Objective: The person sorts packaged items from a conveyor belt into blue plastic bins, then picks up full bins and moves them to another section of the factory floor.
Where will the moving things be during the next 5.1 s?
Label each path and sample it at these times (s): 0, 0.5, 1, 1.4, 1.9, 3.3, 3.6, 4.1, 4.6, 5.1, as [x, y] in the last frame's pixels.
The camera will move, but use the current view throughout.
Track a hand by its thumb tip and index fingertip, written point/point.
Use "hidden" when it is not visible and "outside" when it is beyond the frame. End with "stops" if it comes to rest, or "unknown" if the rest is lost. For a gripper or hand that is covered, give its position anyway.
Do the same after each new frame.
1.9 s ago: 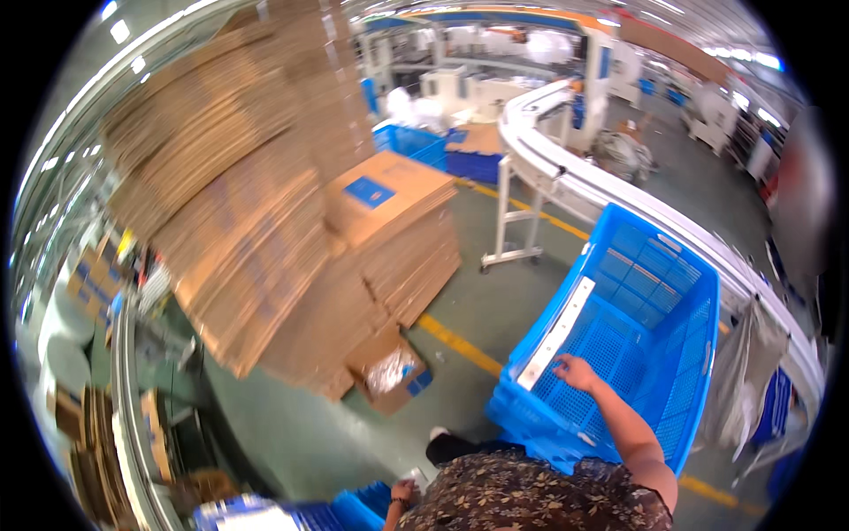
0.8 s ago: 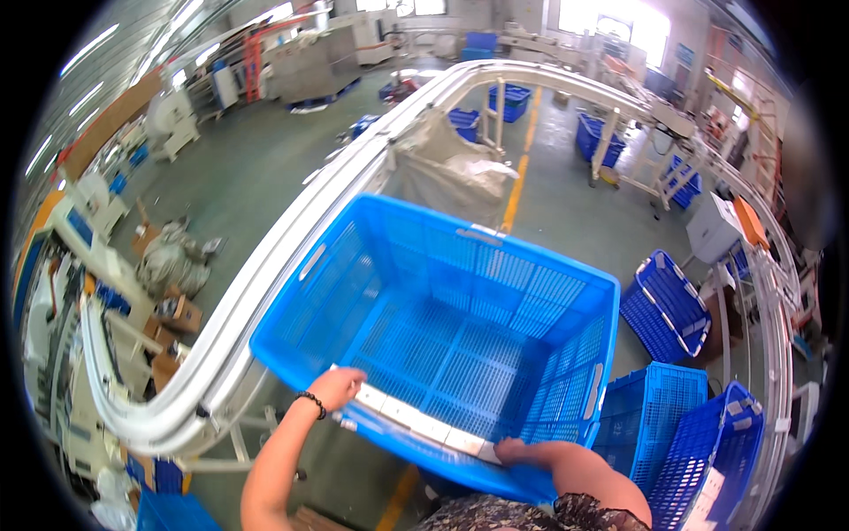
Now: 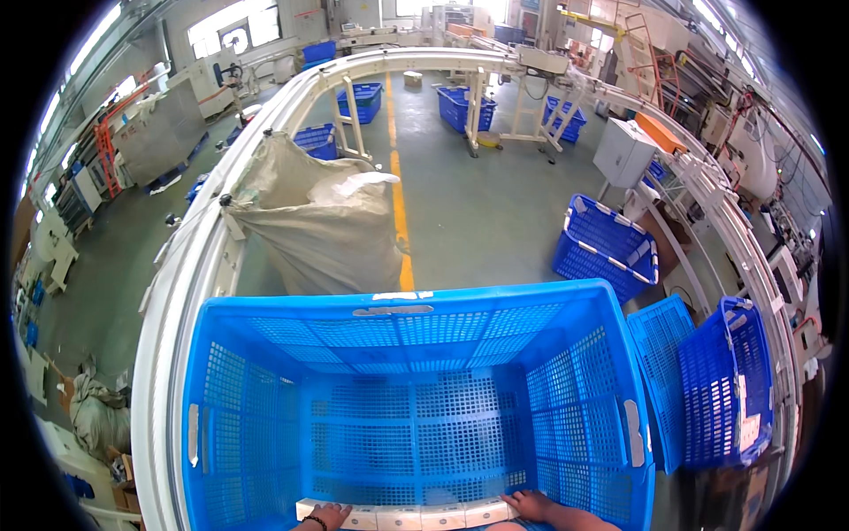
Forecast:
row of white tissue packs: [409, 516] [413, 515] [413, 510] [413, 509] [391, 486] hidden hidden hidden hidden hidden
left hand: [342, 518]/[348, 507] [328, 519]/[343, 502] [332, 507]/[343, 499] [340, 507]/[347, 496] [307, 491]/[313, 477] unknown
right hand: [514, 512]/[501, 495] [503, 519]/[487, 496] [510, 516]/[495, 492] [511, 511]/[501, 486] [513, 471]/[499, 447] [182, 518]/[137, 495] [234, 518]/[189, 501] outside outside outside/[664, 525]

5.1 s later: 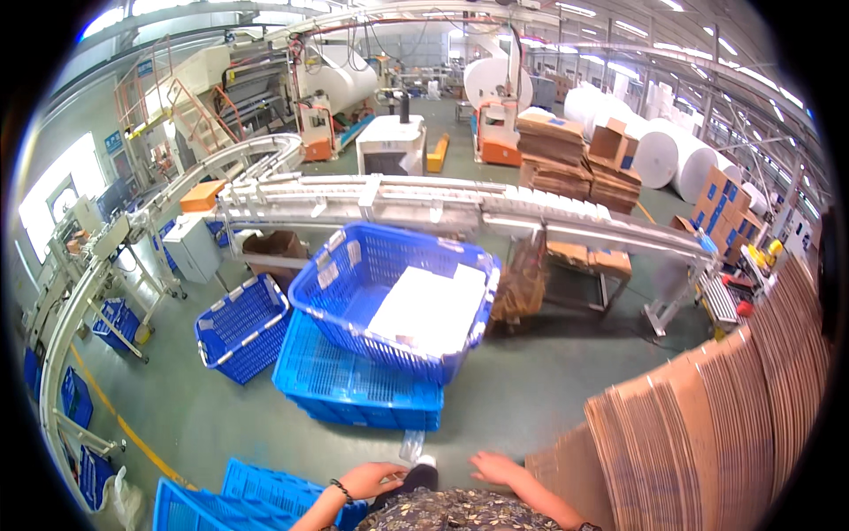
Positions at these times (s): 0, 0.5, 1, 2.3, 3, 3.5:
row of seven tissue packs: hidden [572, 203] [572, 203] [572, 203] [572, 203] [632, 222]
left hand: [401, 484]/[407, 471] [426, 341]/[427, 336] [403, 233]/[397, 225] [421, 213]/[415, 211] [491, 211]/[487, 209] [608, 229]/[603, 223]
right hand: [470, 478]/[467, 463] [521, 421]/[524, 417] [558, 328]/[559, 326] [559, 294]/[558, 293] [625, 252]/[627, 251] [654, 241]/[658, 245]

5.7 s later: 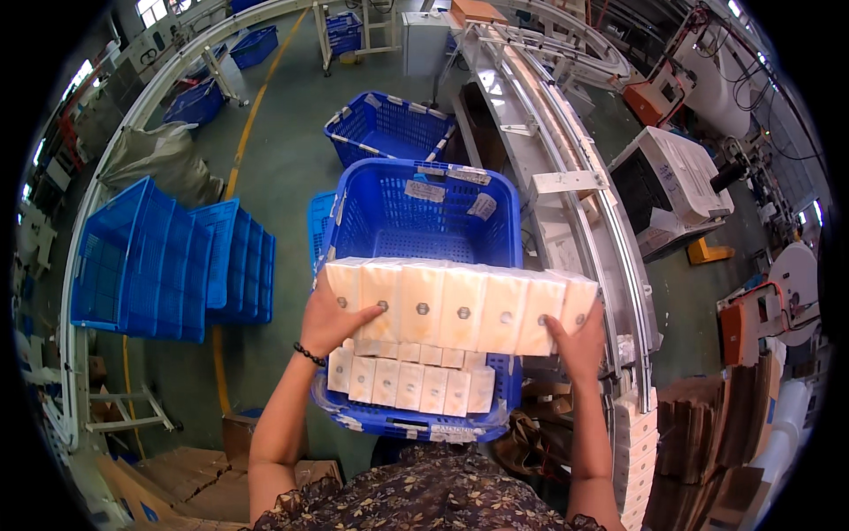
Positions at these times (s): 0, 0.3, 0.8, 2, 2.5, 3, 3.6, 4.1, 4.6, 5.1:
row of seven tissue packs: [458, 308] [429, 237] [422, 276] [423, 267] stops
row of seven tissue packs: [639, 458] [639, 458] [639, 458] [639, 458] [610, 495] [612, 507] [633, 404] [421, 222] [425, 242] [423, 236]
left hand: [379, 306]/[339, 263] [370, 226]/[333, 189] [385, 269]/[360, 243] [623, 451]/[632, 440] [620, 468]/[634, 444] [622, 494]/[637, 448] [582, 393]/[572, 303] [370, 229]/[327, 187] [387, 241]/[372, 214] [376, 293]/[338, 263]
right hand: [545, 318]/[586, 295] [493, 246]/[524, 240] [455, 274]/[486, 266] [598, 527]/[606, 524] outside outside [647, 483]/[683, 485] [478, 242]/[511, 233] [462, 252]/[488, 250] [383, 262]/[399, 250]

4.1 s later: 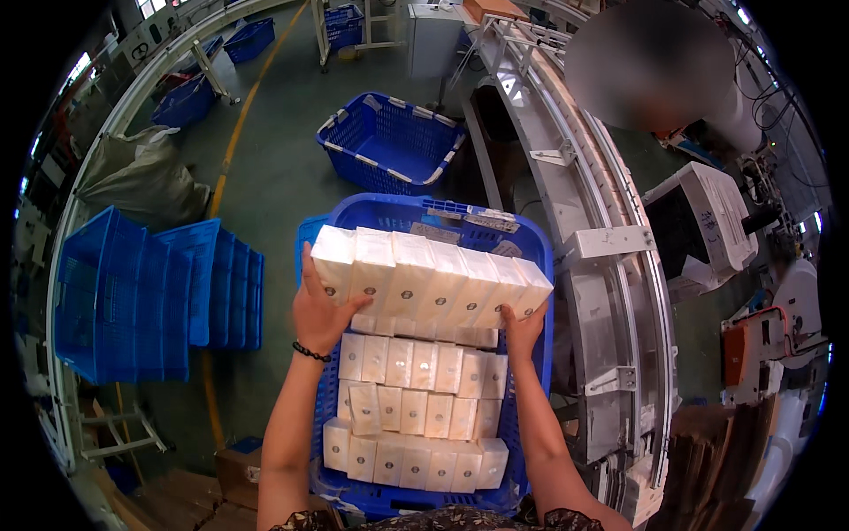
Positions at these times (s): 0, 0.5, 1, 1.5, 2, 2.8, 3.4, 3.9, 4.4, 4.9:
single white tissue pack: hidden hidden [357, 349] [333, 407] [336, 426] [399, 397] [445, 433] [445, 433] hidden hidden
single white tissue pack: hidden hidden [388, 316] [376, 303] [472, 285] hidden hidden hidden hidden hidden
bunch of three tissue packs: [647, 489] [647, 489] [647, 489] [647, 489] [647, 489] [647, 489] [640, 496] outside [496, 437] [490, 392]
left hand: [366, 299]/[307, 245] [387, 281]/[369, 250] [375, 373]/[326, 337] [351, 426]/[298, 398] [356, 443]/[303, 412] [378, 384]/[374, 353] [626, 488]/[621, 468] outside [467, 436]/[459, 411] [454, 404]/[445, 377]
right hand: [499, 306]/[538, 292] [474, 297]/[503, 293] [382, 311]/[401, 294] [373, 309]/[395, 279] [470, 294]/[489, 259] [528, 486]/[529, 467] [623, 512]/[624, 508] outside [496, 456]/[541, 429] [487, 411]/[524, 397]

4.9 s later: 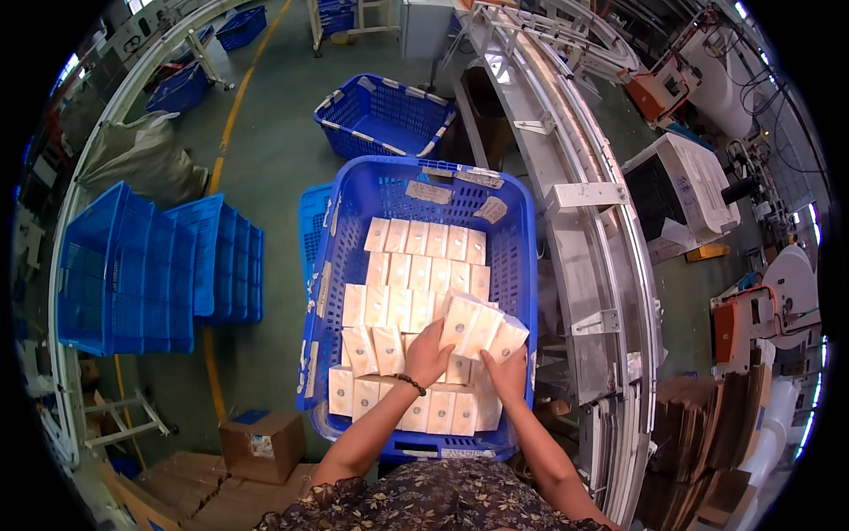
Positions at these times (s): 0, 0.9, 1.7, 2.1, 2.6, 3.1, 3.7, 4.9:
bunch of three tissue packs: [483, 329] [410, 348] hidden hidden hidden hidden hidden hidden
left hand: [450, 344]/[441, 319] [398, 350]/[369, 318] [448, 260]/[449, 230] [436, 259]/[429, 236] [514, 503]/[525, 504] [473, 530]/[477, 526] [541, 507]/[556, 508] [491, 495]/[499, 487]
right hand: [481, 352]/[515, 341] [409, 362]/[439, 348] [456, 317]/[457, 310] [476, 482]/[482, 473] [433, 530]/[429, 529] outside [426, 529]/[423, 523] outside/[461, 530]

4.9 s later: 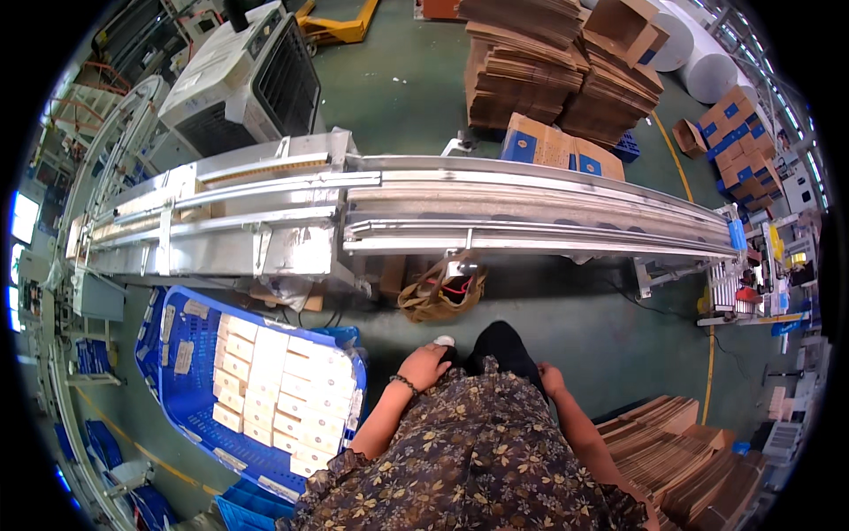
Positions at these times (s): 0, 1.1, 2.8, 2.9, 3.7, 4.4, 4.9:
left hand: [449, 366]/[447, 351] [436, 335]/[439, 313] [424, 419]/[420, 406] [380, 443]/[376, 430] [345, 525]/[341, 525] outside outside
right hand: [536, 374]/[534, 371] [509, 378]/[506, 369] [523, 409]/[523, 409] [486, 377]/[484, 375] [259, 405]/[249, 402] outside outside

